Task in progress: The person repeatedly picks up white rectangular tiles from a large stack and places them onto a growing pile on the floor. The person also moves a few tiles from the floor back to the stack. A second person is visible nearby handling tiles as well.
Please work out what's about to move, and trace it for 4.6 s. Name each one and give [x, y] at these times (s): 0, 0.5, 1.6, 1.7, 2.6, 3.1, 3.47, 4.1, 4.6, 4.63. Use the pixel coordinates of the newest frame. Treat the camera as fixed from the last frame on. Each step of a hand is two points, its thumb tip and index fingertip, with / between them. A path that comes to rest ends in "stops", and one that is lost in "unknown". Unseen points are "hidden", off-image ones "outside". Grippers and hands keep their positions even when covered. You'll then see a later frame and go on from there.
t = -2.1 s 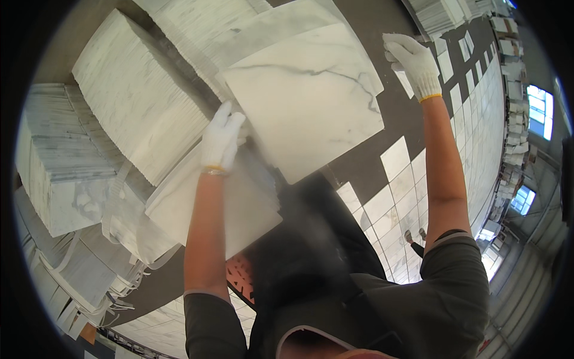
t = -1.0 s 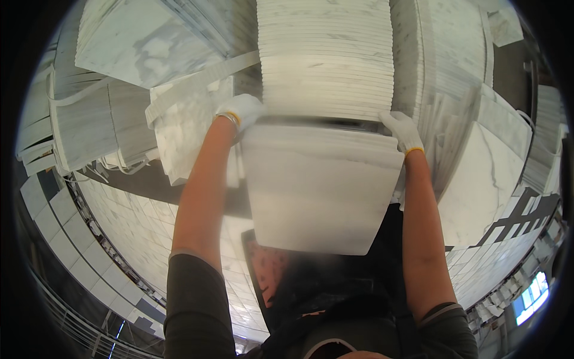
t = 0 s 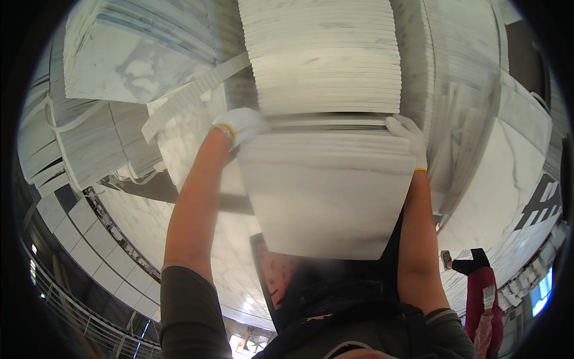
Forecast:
white marble tile with grey spots: [325, 123] [335, 120] [340, 117] [340, 117] [365, 160] [339, 119] [343, 88] [320, 18] [331, 150] [332, 157]
left hand: [253, 132]/[260, 131] [263, 123]/[265, 119] [271, 116]/[267, 115] [272, 117]/[267, 115] [191, 146]/[167, 140] [137, 130]/[130, 127] [169, 95]/[164, 90] [187, 17]/[210, 11] [163, 159]/[179, 92] [169, 169]/[182, 101]
right hand: [389, 117]/[386, 116] [390, 125]/[398, 122] [414, 123]/[415, 122] [414, 122]/[417, 120] [525, 169]/[539, 167] [519, 129]/[535, 126] [499, 101]/[506, 90] [446, 15]/[434, 7] [485, 130]/[472, 95] [480, 141]/[463, 108]

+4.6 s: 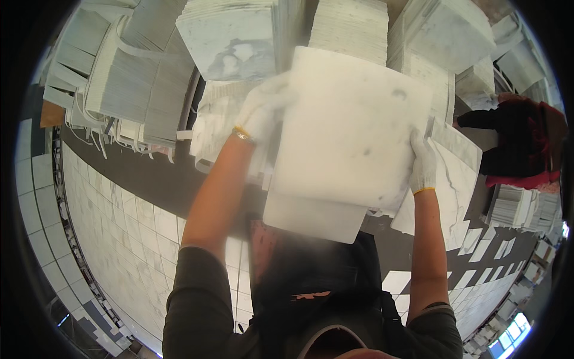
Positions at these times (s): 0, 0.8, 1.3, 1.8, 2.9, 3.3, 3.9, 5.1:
white marble tile with grey spots: [352, 127] [316, 172] [319, 191] stops
left hand: [294, 95]/[298, 78] [256, 150]/[265, 125] [271, 171]/[276, 152] [266, 162]/[271, 150] [298, 120]/[287, 120] [298, 129]/[285, 132] [289, 136]/[279, 135] [287, 122]/[280, 119]
right hand: [415, 132]/[409, 127] [377, 172]/[369, 171] [363, 191]/[358, 194] [364, 192]/[357, 197] [368, 141]/[377, 147] [367, 142]/[367, 152] [367, 146]/[369, 151] [384, 146]/[389, 146]

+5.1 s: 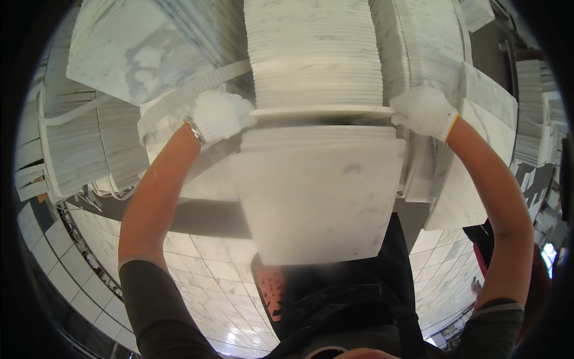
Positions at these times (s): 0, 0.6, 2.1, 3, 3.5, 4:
white marble tile with mottled grey streaks: [321, 112] [387, 89] [322, 182] [320, 205] stops
left hand: [250, 120]/[240, 118] [130, 121]/[132, 81] [240, 126]/[243, 125] [232, 118]/[224, 107] [268, 112]/[256, 121] [269, 118]/[251, 127]
right hand: [400, 118]/[406, 114] [541, 137]/[548, 122] [397, 116]/[389, 110] [398, 103]/[398, 104] [371, 103]/[370, 110] [373, 110]/[375, 115]

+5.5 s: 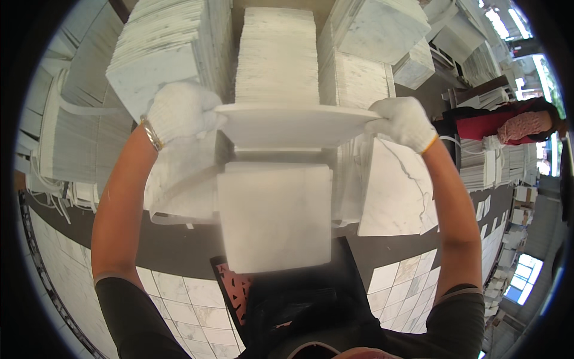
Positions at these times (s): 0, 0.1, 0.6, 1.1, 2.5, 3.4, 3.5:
white marble tile with a soft grey vein: [298, 124] [307, 107] [353, 182] [324, 228] [382, 223] [367, 210] [364, 217]
left hand: [218, 121]/[207, 115] [195, 101]/[185, 98] [257, 126]/[270, 127] [270, 188]/[282, 187] [437, 158]/[416, 160] [343, 152]/[346, 153] [330, 157]/[333, 154]
right hand: [368, 127]/[374, 116] [404, 119]/[408, 102] [473, 91]/[455, 78] [414, 188]/[386, 183] [411, 266]/[401, 246] [422, 203]/[410, 190] [413, 232]/[401, 207]

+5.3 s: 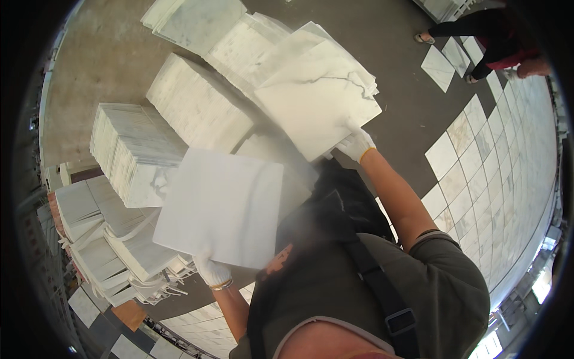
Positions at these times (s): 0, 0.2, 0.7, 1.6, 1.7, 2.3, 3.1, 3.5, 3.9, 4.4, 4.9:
white marble tile with a dark jagged vein: [318, 103] [320, 97] [343, 98] [419, 237] [420, 236] [463, 192] [505, 142] [524, 118] [523, 107] [531, 83] [532, 70]
white marble tile with a soft grey vein: [224, 206] [225, 216] [230, 223] [372, 136] [381, 132] [453, 63] [474, 34] [492, 30] [503, 24] [502, 13] hidden
left hand: [208, 248]/[200, 227] [215, 257]/[207, 238] [213, 256]/[210, 239] [355, 138]/[344, 116] [367, 133]/[356, 111] [448, 53]/[443, 43] [473, 26]/[468, 22] [492, 24]/[487, 19] [504, 20]/[497, 14] unknown
right hand: [338, 139]/[333, 131] [339, 121]/[333, 118] [355, 114]/[354, 104] [415, 241]/[418, 243] [415, 242]/[417, 243] [451, 214]/[449, 216] [500, 156]/[498, 160] [521, 130]/[520, 134] [521, 113]/[520, 119] [531, 90]/[531, 93] [532, 76]/[532, 77]

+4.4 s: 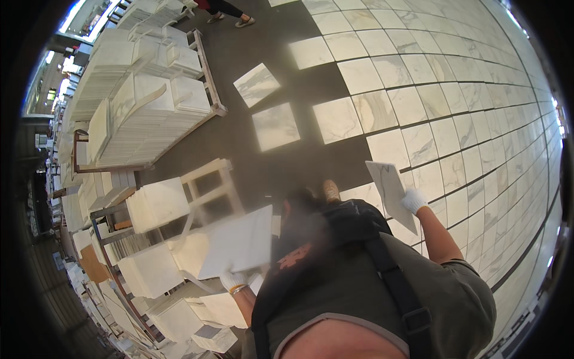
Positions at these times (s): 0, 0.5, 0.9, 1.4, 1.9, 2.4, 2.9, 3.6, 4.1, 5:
white marble tile with a dark jagged vein: [391, 193] [370, 121] [364, 103] [328, 4] outside outside outside [288, 3] [293, 21] [292, 22]
white marble tile with a soft grey vein: [238, 242] [210, 147] [203, 81] [206, 29] outside outside outside [244, 0] stops
left hand: [229, 262]/[227, 255] [196, 161]/[194, 159] [187, 87]/[186, 88] [191, 31]/[191, 32] outside outside outside stops
right hand: [402, 202]/[407, 197] [381, 135]/[383, 134] [372, 109]/[377, 109] [336, 5]/[339, 8] outside outside outside [290, 3]/[291, 5] [297, 23]/[298, 27] [298, 26]/[301, 30]

